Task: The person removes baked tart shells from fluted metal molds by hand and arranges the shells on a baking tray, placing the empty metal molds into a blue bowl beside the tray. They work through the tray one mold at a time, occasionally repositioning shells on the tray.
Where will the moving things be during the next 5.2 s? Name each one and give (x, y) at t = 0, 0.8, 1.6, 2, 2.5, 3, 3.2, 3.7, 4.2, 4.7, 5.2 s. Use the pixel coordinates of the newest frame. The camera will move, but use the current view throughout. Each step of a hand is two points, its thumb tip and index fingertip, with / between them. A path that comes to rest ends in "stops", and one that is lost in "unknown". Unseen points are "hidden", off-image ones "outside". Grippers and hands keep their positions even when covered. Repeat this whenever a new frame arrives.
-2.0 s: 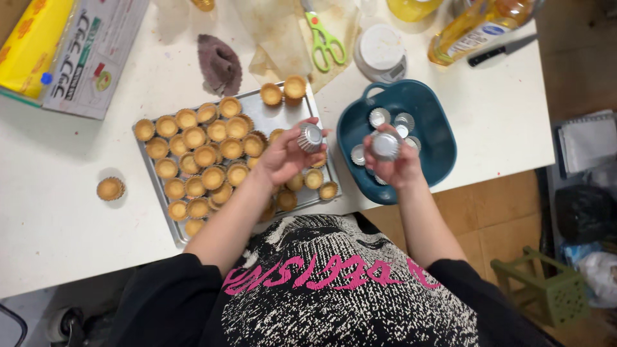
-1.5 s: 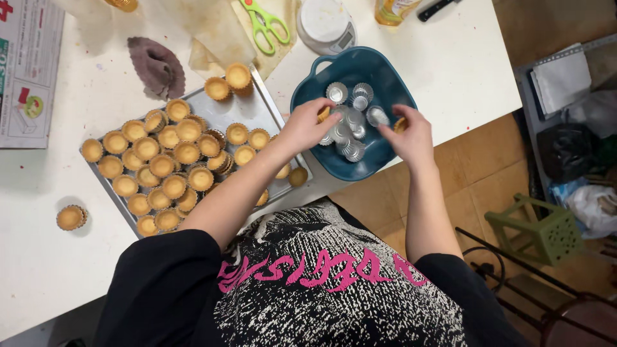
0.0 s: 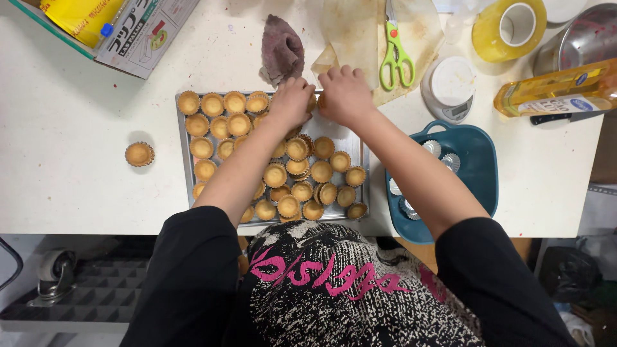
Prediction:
baked tart shell: (309, 101) (329, 99) stops
baked tart shell: (322, 100) (357, 102) stops
baked tart shell: hidden hidden hidden hidden (416, 174) (330, 129) stops
baked tart shell: hidden hidden hidden hidden (474, 201) (352, 137) (343, 134) (350, 131) stops
baked tart shell: hidden hidden hidden hidden hidden (313, 165) (313, 165) hidden hidden hidden (399, 172)
fluted metal mold: hidden hidden hidden (353, 146) (419, 171) hidden hidden hidden hidden hidden hidden
fluted metal mold: hidden hidden (391, 181) (439, 203) (449, 191) hidden hidden hidden hidden hidden hidden
fluted metal mold: hidden hidden hidden hidden hidden hidden hidden hidden hidden (355, 168) (417, 189)
fluted metal mold: hidden hidden hidden hidden hidden hidden hidden hidden hidden (423, 191) (451, 189)
left hand: (308, 116)/(312, 91) (322, 143)/(327, 133) (323, 145)/(324, 126) (345, 136)/(360, 133) (416, 173)/(415, 160) (319, 131)/(322, 110) (323, 137)/(324, 117) (315, 166)/(319, 157) (317, 153)/(320, 151) (347, 165)/(362, 146) (411, 170)/(413, 164)
right hand: (325, 104)/(325, 82) (335, 157)/(335, 139) (388, 194)/(391, 168) (464, 211)/(439, 188) (450, 188)/(461, 181) (349, 143)/(353, 128) (341, 130)/(348, 122) (346, 172)/(344, 162) (347, 164)/(351, 155) (445, 199)/(420, 174) (447, 190)/(469, 188)

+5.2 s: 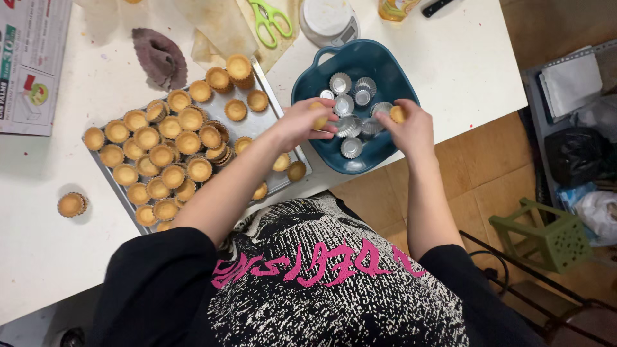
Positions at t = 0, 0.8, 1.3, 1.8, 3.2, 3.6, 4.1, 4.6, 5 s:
baked tart shell: (319, 118) (229, 124) (245, 109) (244, 106) (236, 109) stops
baked tart shell: (397, 115) (266, 105) (260, 100) stops
baked tart shell: hidden (284, 137) (284, 137) (284, 137) (281, 135) (280, 134) (295, 125) (325, 122) (326, 130)
fluted metal mold: hidden hidden hidden hidden hidden hidden (296, 126) (325, 122) (330, 129)
left hand: (330, 110)/(334, 106) (241, 130)/(234, 106) (254, 121)/(241, 94) (247, 110)/(246, 101) (256, 145)/(260, 128) (257, 142)/(259, 129) (292, 146)/(293, 133) (299, 142)/(291, 139) (242, 153)/(250, 131)
right hand: (378, 115)/(398, 104) (282, 120)/(272, 95) (269, 113)/(271, 87) (272, 121)/(272, 90) (292, 136)/(286, 130) (290, 135)/(275, 124) (297, 143)/(289, 110) (321, 139)/(322, 106) (321, 147)/(321, 116)

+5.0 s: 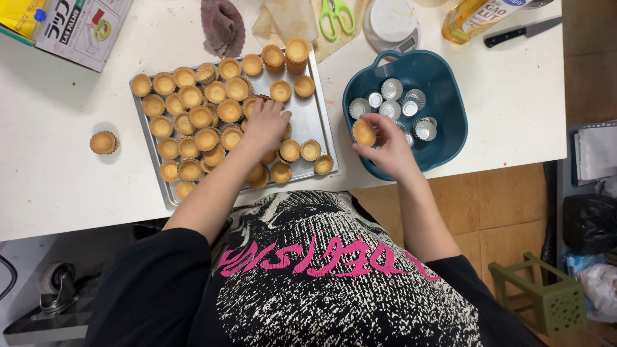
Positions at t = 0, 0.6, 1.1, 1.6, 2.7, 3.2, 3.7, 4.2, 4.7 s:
baked tart shell: hidden hidden hidden (346, 119) (286, 88) stops
baked tart shell: (363, 132) hidden hidden (425, 127) (304, 90) stops
fluted metal mold: hidden hidden (292, 112) (360, 127) hidden hidden hidden hidden hidden
fluted metal mold: (367, 133) (370, 124) (376, 128) (406, 117) hidden hidden hidden hidden hidden
left hand: (272, 136)/(285, 117) (274, 132)/(282, 123) (290, 117)/(303, 99) (361, 130)/(358, 118) (294, 105)/(284, 74) (283, 128)/(269, 105) (275, 135)/(278, 116) (286, 130)/(281, 108) (260, 109)/(268, 98)
right hand: (354, 147)/(362, 118) (384, 126)/(365, 109) (396, 128)/(368, 115) (401, 129)/(413, 112) (303, 104)/(312, 79) (308, 130)/(319, 100) (295, 140)/(297, 120) (309, 125)/(306, 114) (294, 130)/(299, 107)

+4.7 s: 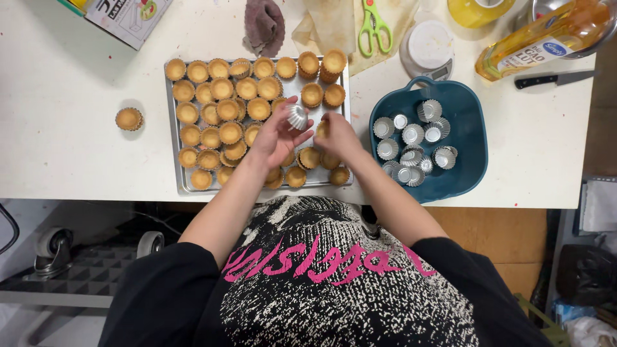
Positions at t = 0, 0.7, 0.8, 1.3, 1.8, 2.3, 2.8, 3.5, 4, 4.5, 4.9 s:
baked tart shell: hidden (344, 139) (355, 140) (374, 141) (310, 100) (315, 101) (314, 102) (312, 99) (314, 96) (304, 146) (307, 157)
baked tart shell: (323, 128) (397, 147) (409, 150) (472, 165) (342, 108) (335, 99) stops
fluted metal mold: (296, 118) (355, 138) (368, 142) (385, 150) hidden hidden hidden hidden hidden hidden hidden
fluted metal mold: hidden (394, 170) (414, 173) (445, 157) hidden hidden hidden hidden hidden hidden hidden
left hand: (287, 111)/(295, 102) (350, 124)/(360, 126) (368, 130)/(374, 132) (377, 151)/(384, 132) (316, 115)/(310, 79) (318, 118)/(318, 85) (319, 122)/(317, 85) (294, 141)/(293, 117) (316, 110)/(314, 77) (304, 164)/(298, 116) (281, 171)/(281, 136)
right hand: (314, 137)/(322, 115) (421, 152)/(389, 156) (443, 161)/(417, 161) (449, 153)/(469, 159) (336, 121)/(344, 96) (330, 115)/(342, 90) (329, 116)/(341, 91) (331, 173)/(333, 147) (339, 170)/(348, 148) (348, 163)/(332, 157) (308, 155)/(300, 152)

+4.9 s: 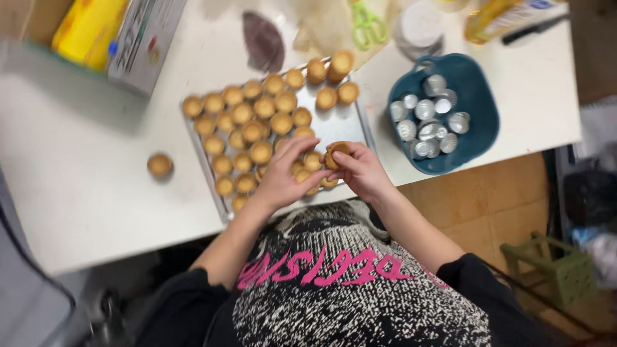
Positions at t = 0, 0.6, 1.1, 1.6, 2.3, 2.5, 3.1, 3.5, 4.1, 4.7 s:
baked tart shell: (337, 156) (424, 255) hidden hidden hidden hidden hidden hidden hidden hidden
baked tart shell: hidden hidden hidden hidden hidden hidden hidden hidden (355, 155) (379, 162)
left hand: (322, 175)/(315, 143) (348, 163)/(357, 149) (329, 129)/(330, 109) (338, 124)/(338, 106) (344, 139)/(346, 122) (348, 140)/(348, 129) (337, 127)/(351, 103) (320, 147)/(320, 134) (303, 159)/(299, 138) (307, 141)/(316, 123)
right hand: (338, 154)/(328, 154) (446, 255)/(442, 249) outside (562, 184)/(540, 174) (468, 182)/(460, 176) (466, 172)/(452, 172) (398, 160)/(383, 162) (376, 163)/(362, 174) (353, 166)/(349, 141) (368, 148)/(370, 128)

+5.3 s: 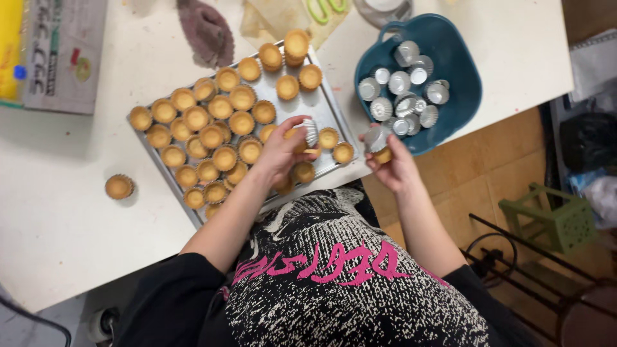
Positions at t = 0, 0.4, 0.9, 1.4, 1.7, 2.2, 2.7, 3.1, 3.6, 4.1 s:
baked tart shell: (295, 139) (318, 117) (302, 120) (296, 118) (296, 118) (296, 118) hidden hidden hidden hidden
baked tart shell: (383, 154) (404, 119) (315, 110) (317, 106) (317, 106) (317, 106) (317, 106) hidden hidden hidden
baked tart shell: hidden hidden hidden hidden hidden (354, 110) (296, 118) (302, 115) (298, 117) (294, 119)
baked tart shell: hidden hidden hidden (326, 141) (363, 132) (436, 114) (322, 114) (316, 106) stops
fluted metal mold: hidden hidden hidden hidden (313, 140) (369, 123) hidden hidden hidden hidden
fluted metal mold: hidden hidden hidden hidden (345, 130) (409, 109) hidden hidden hidden hidden
left hand: (307, 129)/(312, 119) (325, 125)/(322, 101) (301, 132)/(303, 105) (317, 159)/(318, 137) (314, 143)/(316, 125) (366, 113)/(368, 108) (301, 126)/(295, 94) (306, 128)/(306, 97) (305, 134)/(307, 104) (308, 161)/(305, 138)
right hand: (392, 134)/(374, 126) (381, 126)/(394, 116) (316, 125)/(316, 92) (331, 156)/(326, 128) (345, 146)/(347, 117) (415, 111)/(420, 103) (318, 128)/(319, 100) (314, 121)/(316, 94) (314, 121)/(321, 93) (338, 171)/(335, 143)

